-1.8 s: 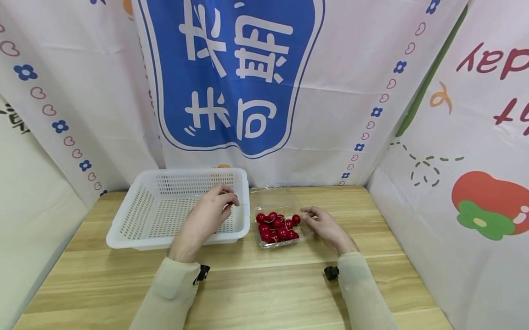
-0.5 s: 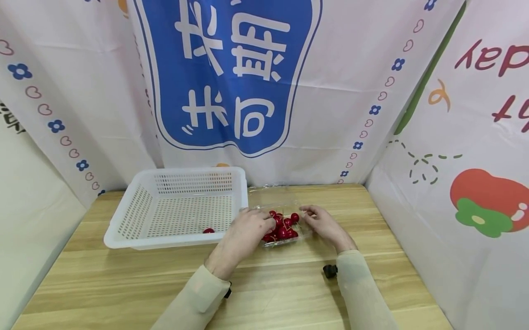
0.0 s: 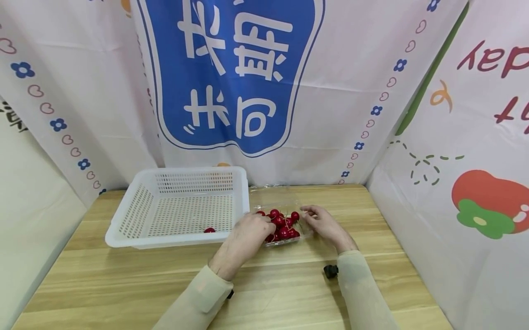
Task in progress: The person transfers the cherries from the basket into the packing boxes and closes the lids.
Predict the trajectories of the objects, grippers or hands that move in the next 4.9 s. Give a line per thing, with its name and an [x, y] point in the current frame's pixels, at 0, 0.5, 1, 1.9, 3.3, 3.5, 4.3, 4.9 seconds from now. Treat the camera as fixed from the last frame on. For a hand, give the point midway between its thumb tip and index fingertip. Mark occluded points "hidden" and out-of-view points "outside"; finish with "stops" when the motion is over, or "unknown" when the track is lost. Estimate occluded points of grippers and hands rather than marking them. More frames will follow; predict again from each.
clear plastic clamshell box: [277, 221] [277, 221] [277, 221] [277, 221] [277, 221] [277, 221] [277, 221] [290, 222]
red cherry: [210, 230] hidden hidden [211, 226] [269, 215] hidden hidden hidden
left hand: [262, 233] [246, 216] [219, 221] [204, 231] [264, 214] [272, 217] [289, 225] [275, 247]
right hand: [294, 212] [294, 212] [294, 212] [294, 212] [294, 212] [294, 212] [300, 215] [310, 200]

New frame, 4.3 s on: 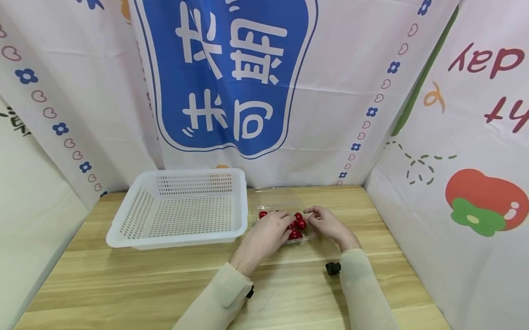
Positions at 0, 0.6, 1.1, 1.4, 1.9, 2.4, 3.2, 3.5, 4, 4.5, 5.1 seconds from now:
clear plastic clamshell box: [280, 220] [287, 222] [288, 222] [289, 218] [290, 218] [292, 215] [292, 218] [293, 219] [292, 218] stops
left hand: [286, 225] [273, 246] [270, 247] [270, 247] [272, 243] [271, 235] [274, 232] [273, 236] [271, 233] stops
right hand: [298, 215] [308, 200] [301, 199] [302, 197] [304, 188] [312, 188] [308, 214] [311, 222] [312, 226] [309, 224] [306, 223]

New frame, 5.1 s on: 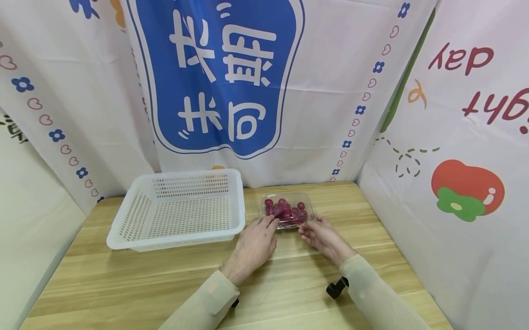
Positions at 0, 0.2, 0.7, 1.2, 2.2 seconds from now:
left hand: [270, 228] [271, 229] [263, 216] [256, 217] [264, 219]
right hand: [301, 219] [301, 218] [309, 213] [312, 211] [311, 217]

